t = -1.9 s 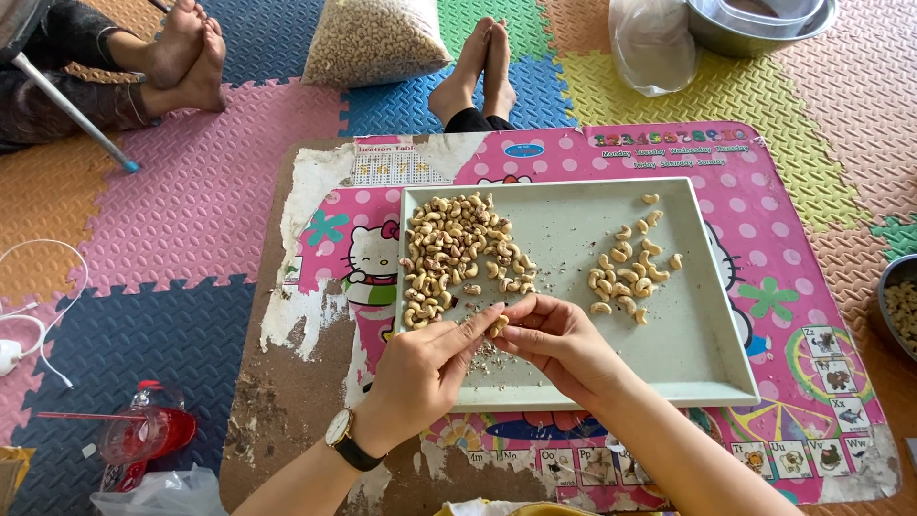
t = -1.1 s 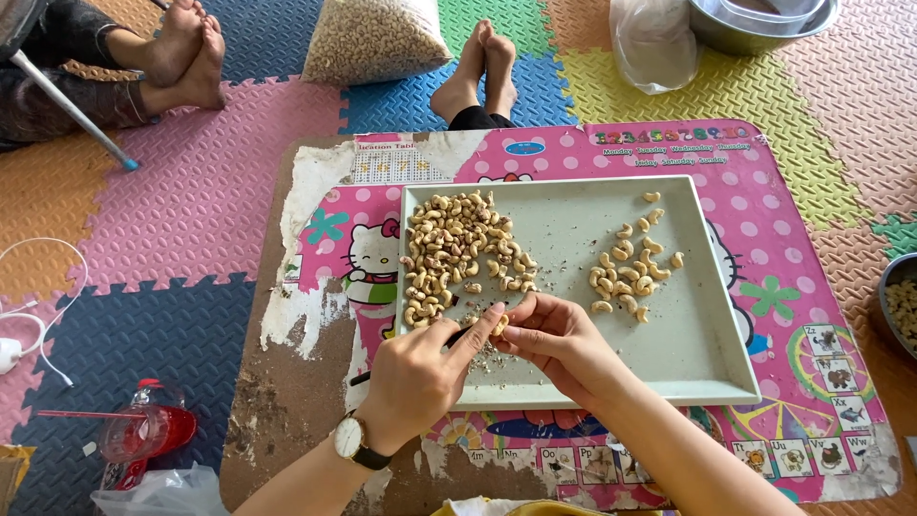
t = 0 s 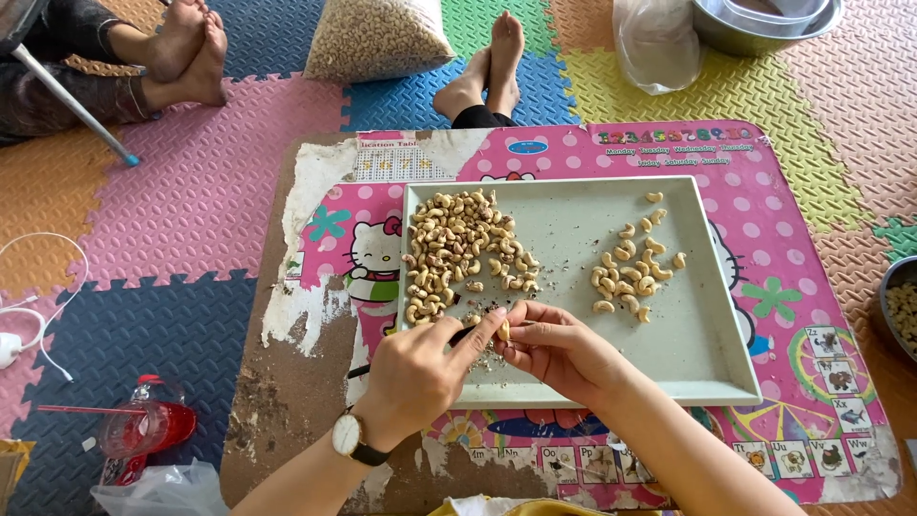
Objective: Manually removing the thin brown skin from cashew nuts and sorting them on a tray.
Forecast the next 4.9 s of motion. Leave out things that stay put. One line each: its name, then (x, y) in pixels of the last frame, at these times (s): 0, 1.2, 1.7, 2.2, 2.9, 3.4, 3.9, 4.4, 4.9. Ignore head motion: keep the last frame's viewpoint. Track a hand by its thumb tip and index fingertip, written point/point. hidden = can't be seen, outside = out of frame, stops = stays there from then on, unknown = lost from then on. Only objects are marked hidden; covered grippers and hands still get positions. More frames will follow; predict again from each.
small black-handled knife: (453, 337) (442, 303) (438, 326) (447, 309) (407, 341) (375, 367) (372, 362) (378, 364) (461, 342)
cashew nut: (504, 330) (664, 318) hidden hidden hidden hidden hidden hidden hidden
cashew nut: hidden hidden (528, 376) (516, 377) (516, 336) stops
left hand: (471, 336)/(500, 305) (454, 305)/(449, 291) (477, 316)/(458, 336) (462, 303)/(456, 306) (488, 353)/(512, 313) (482, 356)/(517, 317) (480, 350)/(513, 312) (486, 350)/(517, 312) (478, 336)/(512, 310)
right hand: (516, 329)/(511, 322) (521, 316)/(501, 295) (514, 335)/(505, 317) (520, 379)/(519, 376) (526, 334)/(514, 321) stops

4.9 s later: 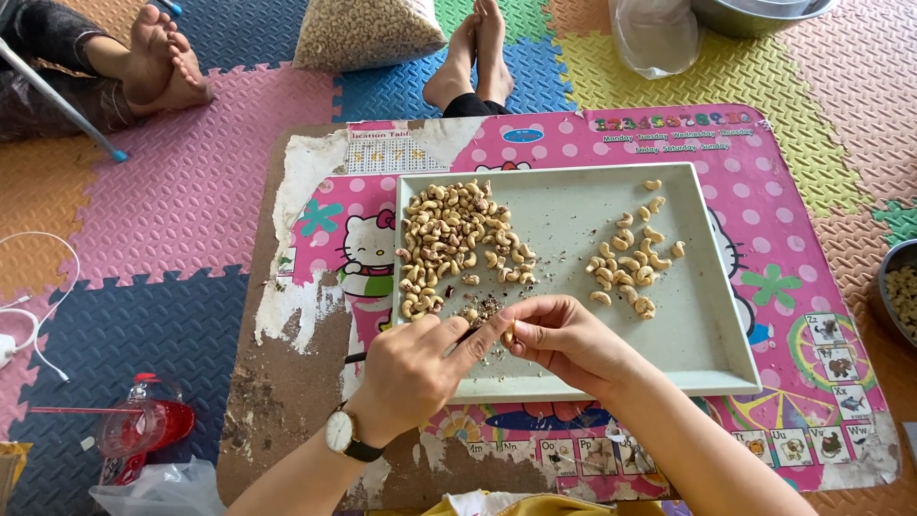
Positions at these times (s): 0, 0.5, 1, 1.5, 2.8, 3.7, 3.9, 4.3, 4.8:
small black-handled knife: (453, 341) (357, 359) (354, 360) (366, 366) (453, 323) (368, 377) stops
cashew nut: (470, 314) (470, 314) (470, 314) (470, 314) hidden (496, 314) (494, 317) stops
left hand: (470, 334)/(505, 308) (472, 346)/(502, 311) (471, 340)/(502, 308) (481, 345)/(509, 309) (468, 324)/(468, 314) (462, 343)/(491, 292) stops
right hand: (519, 329)/(505, 318) (518, 329)/(503, 317) (517, 328)/(505, 315) (519, 326)/(505, 311) (528, 310)/(511, 294) (512, 321)/(497, 307) (508, 325)/(495, 310) (508, 326)/(498, 317) (507, 329)/(502, 322)

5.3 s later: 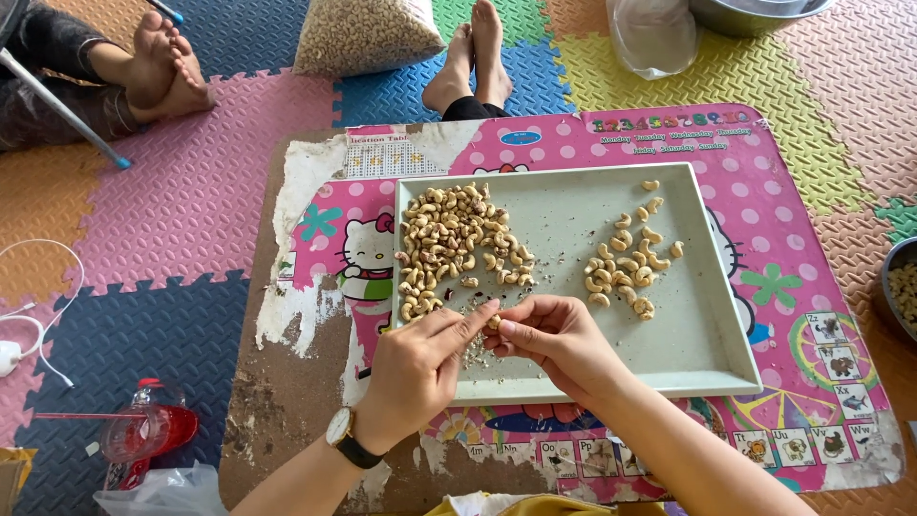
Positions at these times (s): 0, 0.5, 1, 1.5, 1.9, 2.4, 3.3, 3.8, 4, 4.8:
small black-handled knife: (365, 373) (364, 370) (364, 372) (446, 335) (365, 374) stops

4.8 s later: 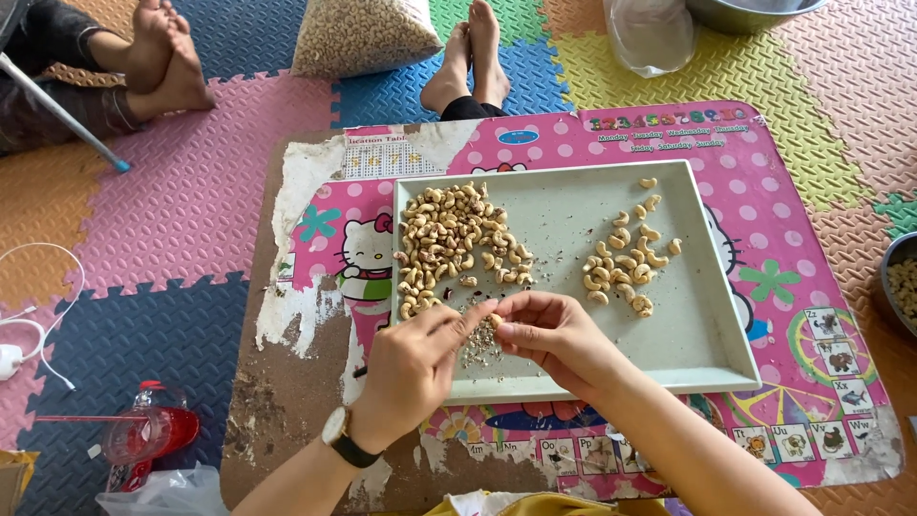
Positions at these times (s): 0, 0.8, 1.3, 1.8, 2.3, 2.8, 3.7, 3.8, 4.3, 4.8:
small black-handled knife: (361, 371) (366, 375) (364, 372) (364, 374) (364, 375) (369, 379) (445, 332) (365, 374) (367, 378) hidden
right hand: (507, 332)/(497, 315) (505, 330)/(502, 311) (505, 332)/(508, 323) (501, 336)/(506, 326) (498, 336)/(504, 325) (498, 337)/(499, 326) (499, 334)/(520, 316) (502, 335)/(525, 303) (505, 331)/(527, 303) (506, 327)/(514, 299)

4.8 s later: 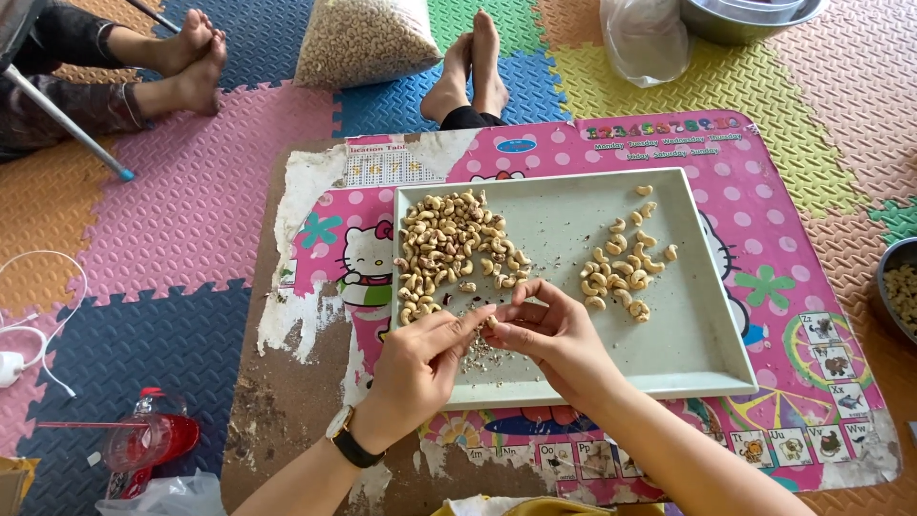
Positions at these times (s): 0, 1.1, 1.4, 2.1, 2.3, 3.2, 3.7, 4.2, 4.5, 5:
small black-handled knife: hidden (364, 380) (359, 378) (437, 324) (433, 335) (438, 322) (401, 346) (359, 374) (359, 368) (439, 338)
cashew nut: hidden hidden hidden hidden hidden (516, 287) (501, 323) stops
left hand: (459, 348)/(493, 306) (460, 348)/(493, 304) (453, 346)/(492, 311) (454, 325)/(451, 325) (458, 328)/(434, 342) (453, 325)/(446, 305) (456, 344)/(478, 310) (464, 352)/(489, 309) (460, 351)/(491, 309) (455, 341)/(490, 312)
right hand: (504, 331)/(512, 303) (504, 332)/(502, 301) (501, 335)/(502, 303) (562, 271)/(562, 256) (540, 281)/(540, 269) (521, 291)/(513, 282) (511, 327)/(503, 311) (510, 323)/(495, 317) stops

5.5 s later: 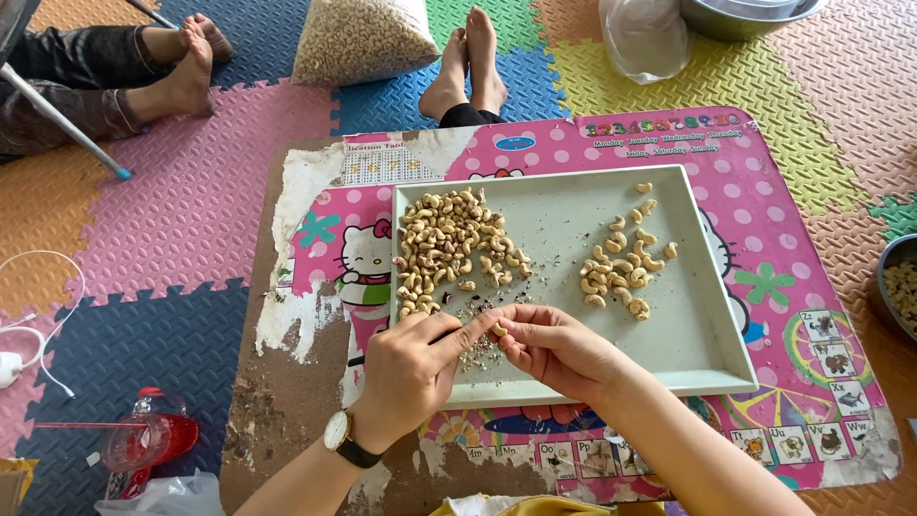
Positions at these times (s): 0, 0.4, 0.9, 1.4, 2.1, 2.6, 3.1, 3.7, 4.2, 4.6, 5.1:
small black-handled knife: (358, 361) (357, 360) (426, 347) (399, 357) (361, 373) (347, 375) (441, 338) (441, 332) (356, 376) stops
cashew nut: hidden hidden hidden hidden hidden hidden hidden hidden (476, 314) (492, 321) (492, 325)
left hand: (455, 343)/(494, 312) (454, 346)/(495, 311) (459, 336)/(474, 301) (467, 359)/(494, 318) (469, 355)/(498, 321) (455, 328)/(468, 293) (464, 331)/(451, 333) (457, 337)/(463, 312) (461, 336)/(477, 289) (470, 347)/(490, 297) (472, 350)/(490, 301)
right hand: (510, 327)/(493, 319) (510, 325)/(492, 317) (511, 330)/(495, 314) (509, 338)/(501, 298) (513, 333)/(502, 299) (575, 279)/(570, 251) (509, 285)/(502, 281) (482, 280)/(481, 273) (494, 317)/(479, 311) (508, 321)/(493, 314) (509, 325)/(497, 316)

